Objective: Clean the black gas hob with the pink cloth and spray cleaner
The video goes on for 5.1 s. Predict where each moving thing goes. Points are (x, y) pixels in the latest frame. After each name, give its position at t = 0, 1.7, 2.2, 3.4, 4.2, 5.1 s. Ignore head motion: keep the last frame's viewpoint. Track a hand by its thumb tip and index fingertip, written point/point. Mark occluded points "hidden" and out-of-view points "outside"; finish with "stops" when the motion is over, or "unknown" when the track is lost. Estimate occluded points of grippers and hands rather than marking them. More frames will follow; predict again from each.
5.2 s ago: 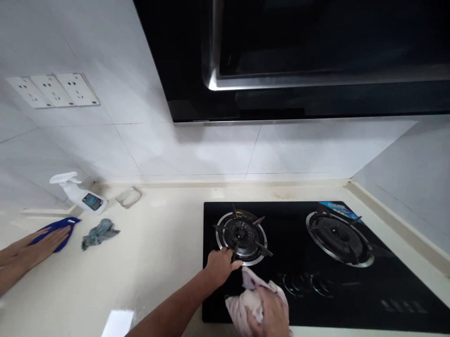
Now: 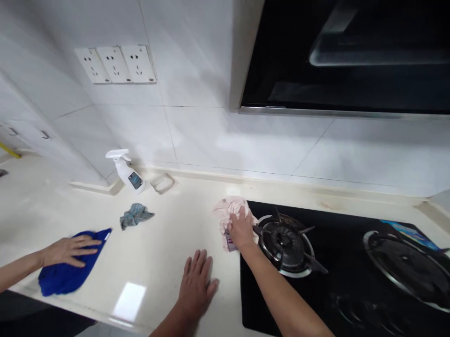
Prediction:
pink cloth: (233, 220) hidden (198, 314) outside (149, 336) outside
left hand: (211, 279)/(211, 259) (174, 288)/(177, 269) (168, 291)/(172, 275) outside outside outside

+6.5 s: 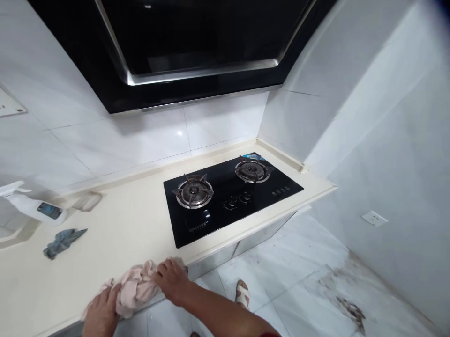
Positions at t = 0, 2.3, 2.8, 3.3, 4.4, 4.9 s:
pink cloth: (134, 288) (304, 193) (323, 186) (293, 186) (259, 197) (237, 186)
right hand: (160, 283)/(155, 277) (298, 195)/(302, 191) (316, 186)/(329, 187) (286, 183)/(289, 177) (250, 186)/(249, 186) (232, 183)/(227, 182)

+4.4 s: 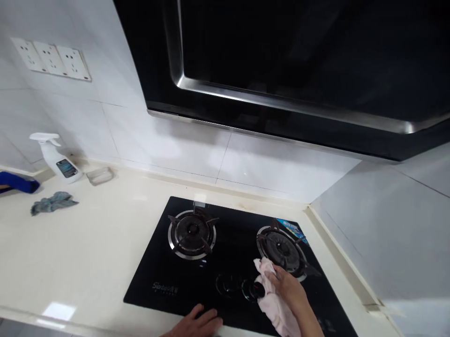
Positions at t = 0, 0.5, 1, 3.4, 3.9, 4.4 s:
pink cloth: (274, 298) (250, 257) (238, 236) hidden hidden hidden
white spray bottle: (58, 161) (58, 161) (58, 161) hidden (42, 171) (97, 206)
right hand: (268, 271)/(267, 267) (246, 248)/(240, 241) (227, 232)/(224, 224) unknown

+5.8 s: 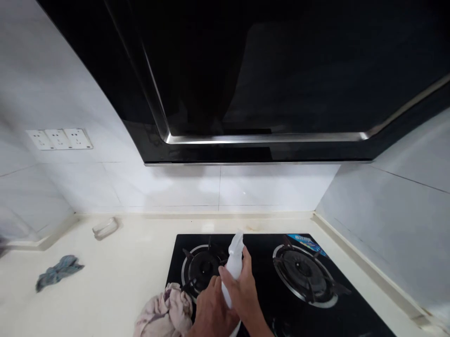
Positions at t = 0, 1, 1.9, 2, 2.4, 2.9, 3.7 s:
white spray bottle: (233, 273) (250, 245) (227, 237) (220, 236) (208, 236) (217, 245) (242, 266)
left hand: (237, 303)/(228, 279) (260, 258)/(248, 250) (238, 254)/(229, 249) (229, 254)/(222, 250) (219, 256)/(210, 250) (227, 270)/(218, 261) (252, 303)/(241, 285)
right hand: (222, 266)/(241, 245) (242, 231)/(245, 216) (220, 230)/(220, 220) (213, 232)/(213, 222) (203, 231)/(207, 226) (209, 236)/(213, 234) (230, 247)/(233, 248)

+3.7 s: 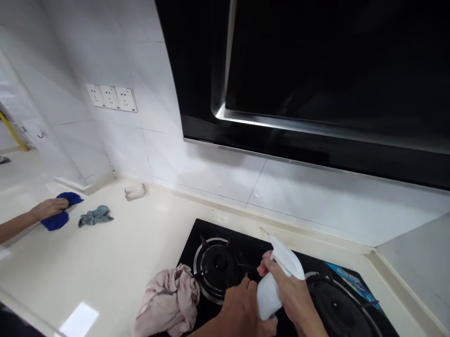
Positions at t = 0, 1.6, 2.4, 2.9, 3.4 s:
pink cloth: (169, 300) (169, 300) (166, 294) (202, 332) (156, 308)
white spray bottle: (275, 284) (223, 270) (109, 212) stops
left hand: (270, 322)/(260, 296) (221, 296)/(215, 275) (119, 219)/(113, 219) (110, 242)/(107, 237) (147, 321)/(157, 302)

